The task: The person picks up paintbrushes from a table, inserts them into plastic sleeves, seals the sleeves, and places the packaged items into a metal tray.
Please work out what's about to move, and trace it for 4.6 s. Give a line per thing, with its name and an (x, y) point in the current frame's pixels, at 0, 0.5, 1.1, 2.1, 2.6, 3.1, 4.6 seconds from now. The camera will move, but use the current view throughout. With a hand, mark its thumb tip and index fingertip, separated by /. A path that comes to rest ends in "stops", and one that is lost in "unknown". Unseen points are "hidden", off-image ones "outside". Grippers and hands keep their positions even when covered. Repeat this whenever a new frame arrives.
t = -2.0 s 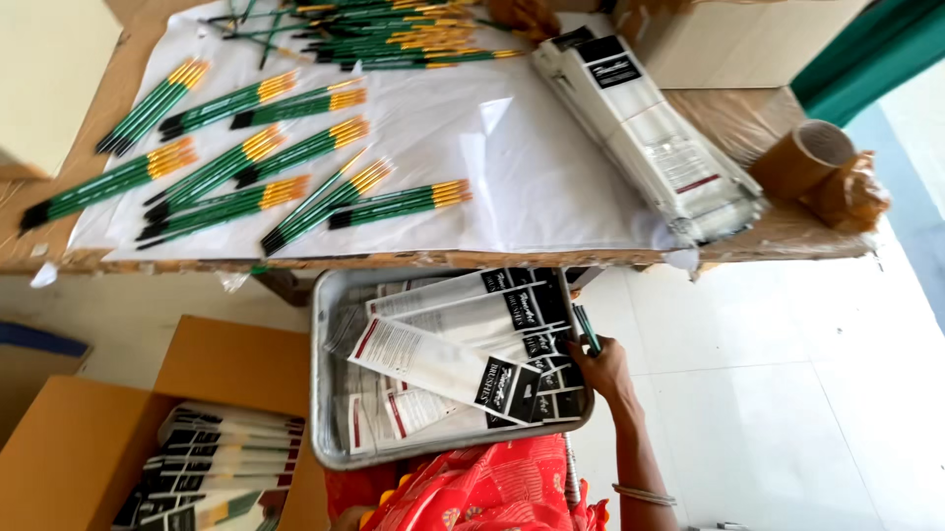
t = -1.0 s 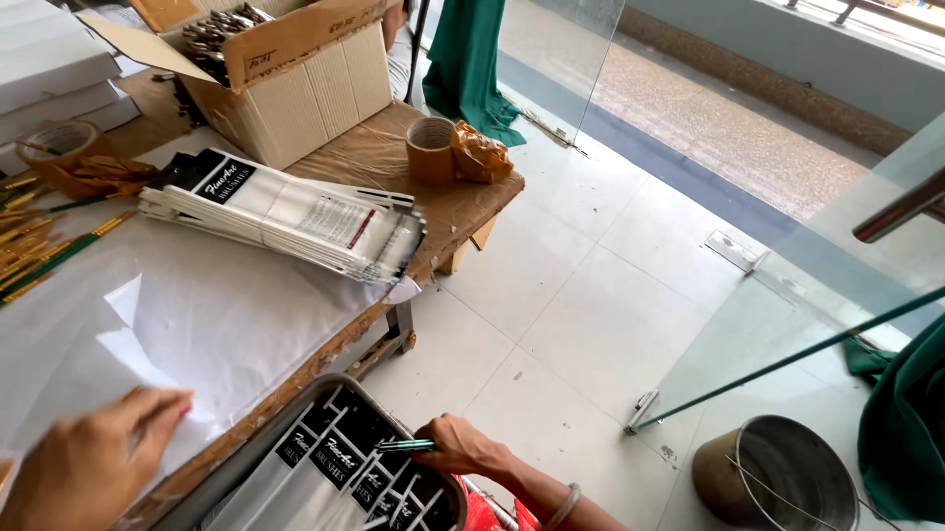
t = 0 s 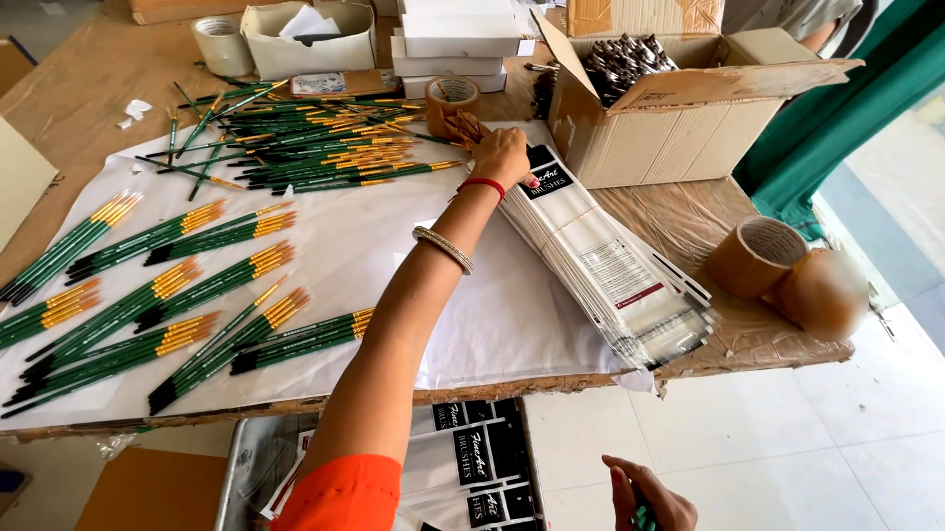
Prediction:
bunch of green paintbrushes: (642, 516) (635, 520) (639, 521) hidden hidden outside (647, 442)
bunch of printed plastic sleeves: (598, 251) (598, 251) (598, 251) (598, 251) (589, 247) (587, 246) (479, 407)
left hand: (537, 184)/(514, 153) (523, 165)/(517, 143) (511, 146)/(514, 141) (512, 165)/(512, 151) (512, 165)/(512, 153) (547, 165)/(537, 144) (331, 403)/(319, 396)
right hand: (619, 465)/(613, 458) (611, 467)/(607, 457) (617, 475)/(614, 472) (601, 470)/(602, 469) (600, 473)/(597, 467) (648, 466)/(644, 457) (610, 387)/(596, 402)

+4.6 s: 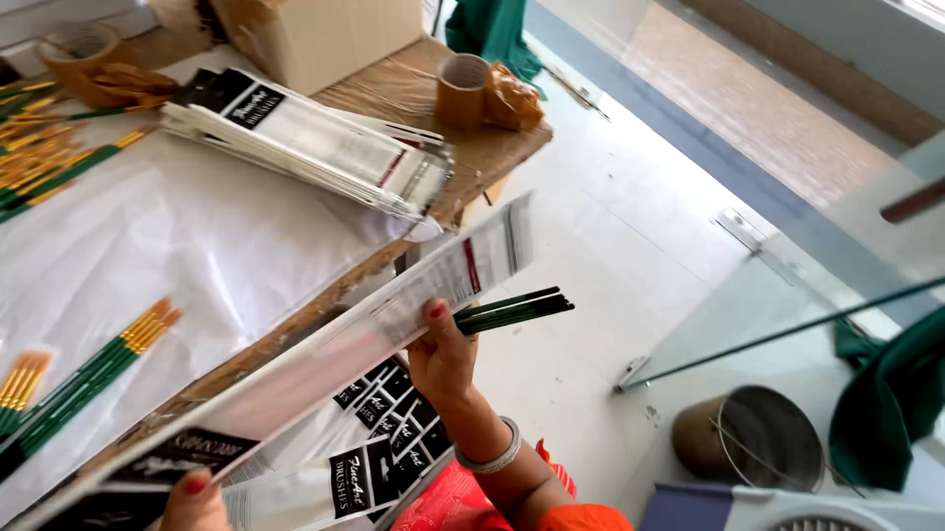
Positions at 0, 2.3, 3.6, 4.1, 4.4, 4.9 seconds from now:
bunch of green paintbrushes: (495, 314) (264, 416) hidden hidden hidden hidden
bunch of printed plastic sleeves: (317, 369) hidden (283, 494) outside outside outside
right hand: (448, 288)/(443, 307) (147, 429)/(150, 406) (244, 471)/(265, 476) outside unknown

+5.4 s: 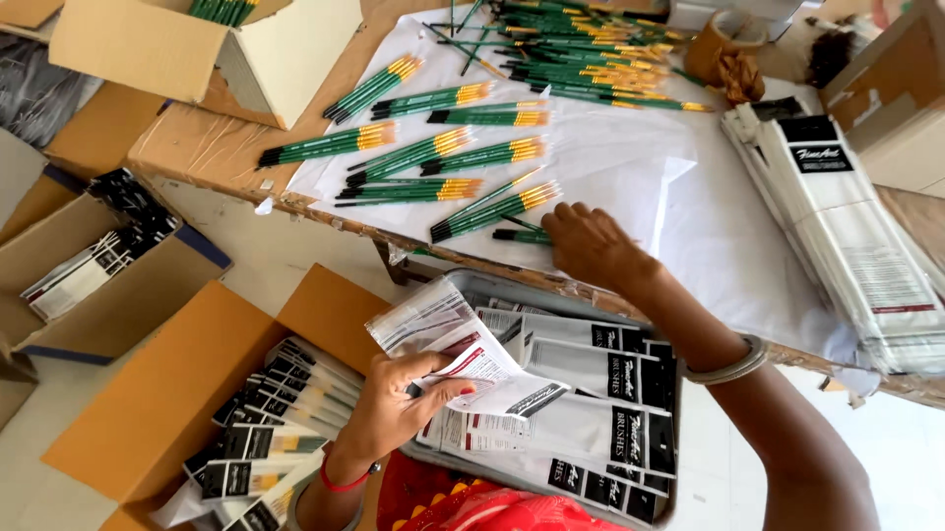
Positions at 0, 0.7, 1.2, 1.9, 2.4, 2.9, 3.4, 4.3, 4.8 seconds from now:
bunch of green paintbrushes: (543, 236) (827, 353) (649, 354) hidden hidden hidden hidden hidden hidden
bunch of green paintbrushes: (493, 208) (493, 208) (493, 208) (493, 208) (493, 208) (493, 208) (481, 225) (687, 251) (674, 305)
bunch of printed plastic sleeves: (465, 361) (580, 345) (615, 380) (536, 388) (578, 421) (535, 417) (482, 414) (493, 320) (581, 342)
left hand: (471, 392)/(465, 374) (581, 363)/(594, 335) (615, 386)/(604, 366) (508, 380)/(503, 358) (578, 437)/(588, 382) (518, 433)/(528, 416) (471, 433)/(478, 412) (498, 354)/(495, 326) (578, 372)/(578, 355)
right hand: (557, 254)/(554, 232) (828, 331)/(742, 357) (770, 302)/(707, 322) (587, 434)/(580, 404) (635, 384)/(617, 403) (554, 432)/(563, 374) (503, 239)/(495, 206) (662, 224)/(651, 272) (644, 286)/(655, 304)

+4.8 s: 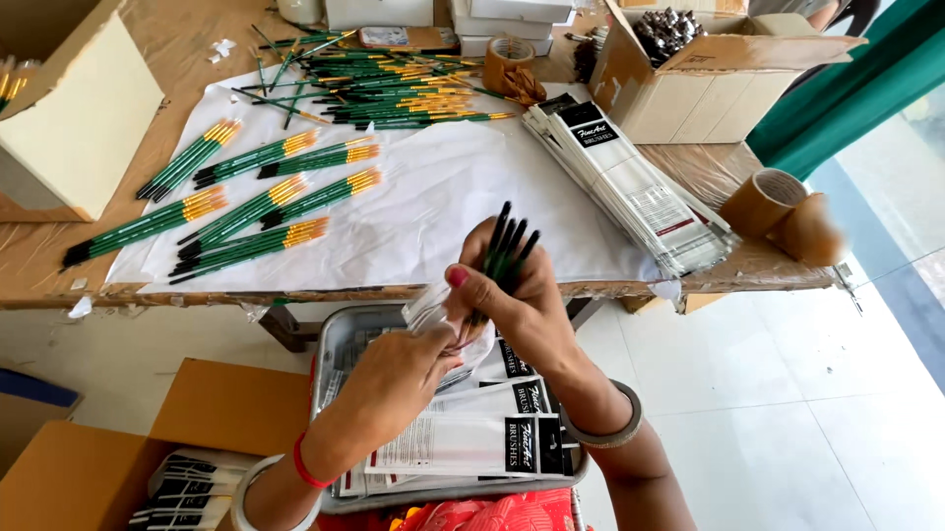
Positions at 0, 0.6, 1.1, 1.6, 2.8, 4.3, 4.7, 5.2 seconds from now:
bunch of green paintbrushes: (495, 273) (457, 371) (444, 421) (429, 441) stops
bunch of green paintbrushes: (251, 248) (251, 248) (251, 248) (251, 248) (251, 248) (477, 217) (486, 298) (417, 333)
bunch of printed plastic sleeves: (450, 332) (398, 357) (294, 346) (413, 380) (353, 413) (383, 395) (424, 349) (413, 325)
printed plastic brush sleeve: hidden (451, 359) (433, 418) (436, 442) stops
left hand: (455, 358)/(450, 344) (425, 369)/(403, 369) (313, 372)/(309, 338) (412, 352)/(407, 327) (354, 411)/(330, 379) (380, 402)/(374, 384) (430, 371)/(438, 351) (417, 348)/(407, 342)
right hand: (459, 264)/(477, 275) (449, 401)/(454, 367) (453, 418)/(450, 365) (448, 355)/(443, 326) (335, 335)/(360, 353) (447, 206)/(460, 241) (454, 301)/(472, 326) (455, 354)/(458, 316)

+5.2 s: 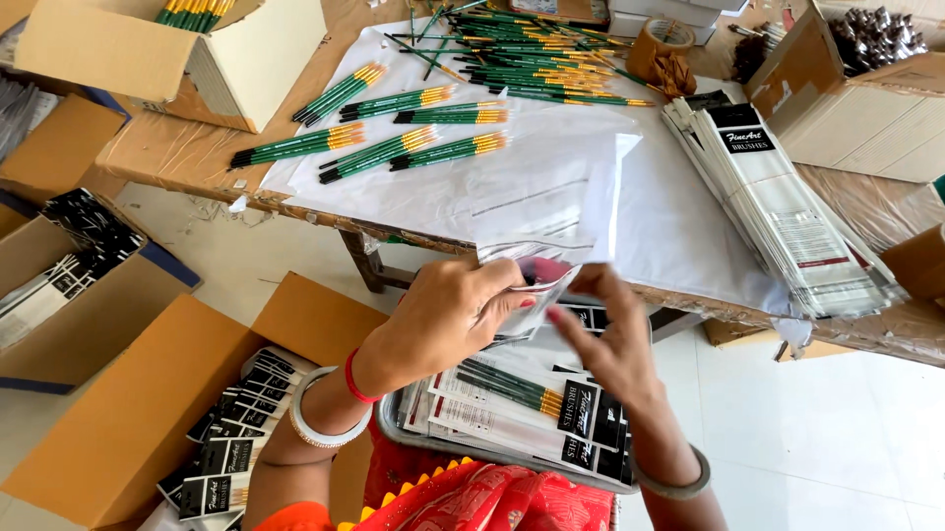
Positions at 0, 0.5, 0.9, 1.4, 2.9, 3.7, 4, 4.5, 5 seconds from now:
bunch of green paintbrushes: (449, 150) (449, 150) (449, 150) (449, 150) (679, 188) (525, 280) (545, 301) (517, 325) (492, 347)
bunch of printed plastic sleeves: (524, 273) (435, 227) (471, 275) (492, 355) (488, 256) (520, 228) (529, 245) (396, 208) (390, 231)
printed plastic brush sleeve: (539, 283) (535, 379) (514, 394) (514, 394) (514, 394) (514, 394) (514, 394) (514, 394) hidden
printed plastic brush sleeve: hidden hidden hidden hidden hidden hidden (548, 287) (534, 356) (509, 363)
left hand: (523, 296)/(515, 288) (448, 254)/(455, 196) (488, 276)/(484, 225) (476, 361)/(469, 346) (489, 285)/(488, 250) (526, 279)/(514, 271) (526, 285)/(513, 248) (417, 270)/(432, 225) (412, 276)/(420, 235)
right hand: (552, 314)/(564, 278) (542, 366)/(542, 323) (523, 278)/(507, 257) (488, 274)/(478, 295) (660, 168)/(635, 231) (603, 259)/(606, 246) (542, 324)/(544, 309) (543, 369)/(556, 325) (558, 369)/(539, 330)

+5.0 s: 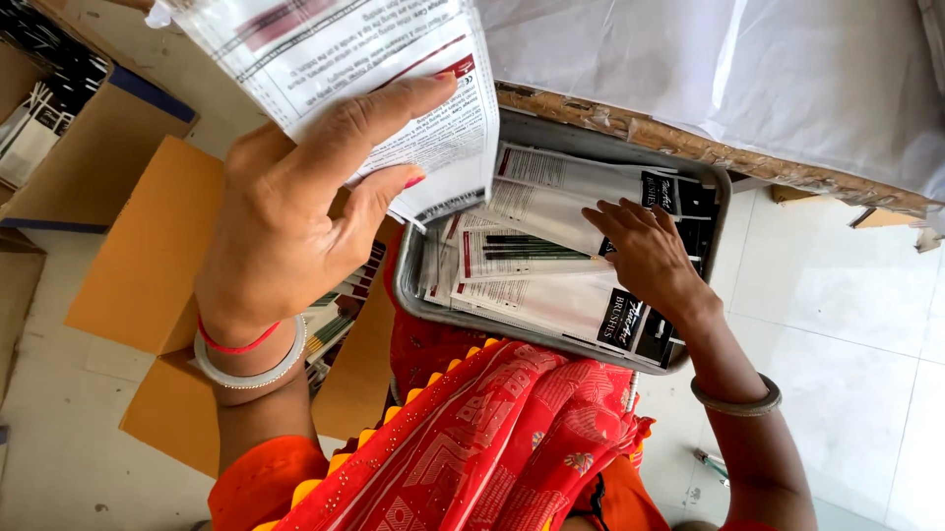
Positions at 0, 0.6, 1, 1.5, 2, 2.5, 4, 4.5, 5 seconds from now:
bunch of green paintbrushes: (539, 248) (539, 248) (588, 246) (649, 257) (629, 279) (767, 253) (589, 268) (592, 258) (572, 239)
bunch of printed plastic sleeves: (376, 89) (412, 86) (361, 99) (598, 163) (611, 230) (598, 212) (609, 252) (596, 270) (652, 225)
printed plastic brush sleeve: (546, 251) (546, 251) (577, 240) (653, 211) (632, 244) (772, 217) (600, 254) (612, 258) (598, 240)
left hand: (422, 166)/(430, 99) (427, 191)/(474, 129) (390, 207)/(438, 162) (636, 280)/(645, 197) (642, 262)/(652, 232) (617, 222)/(633, 188) (548, 186)/(542, 180) (510, 195)/(525, 196) (485, 208)/(494, 212)
right hand: (607, 257)/(589, 211) (568, 270)/(559, 230) (602, 247)/(600, 243) (637, 264)/(658, 249) (604, 307)/(645, 268) (667, 310)/(693, 277) (646, 292)/(639, 261) (635, 276)/(637, 266) (681, 254)/(675, 238)

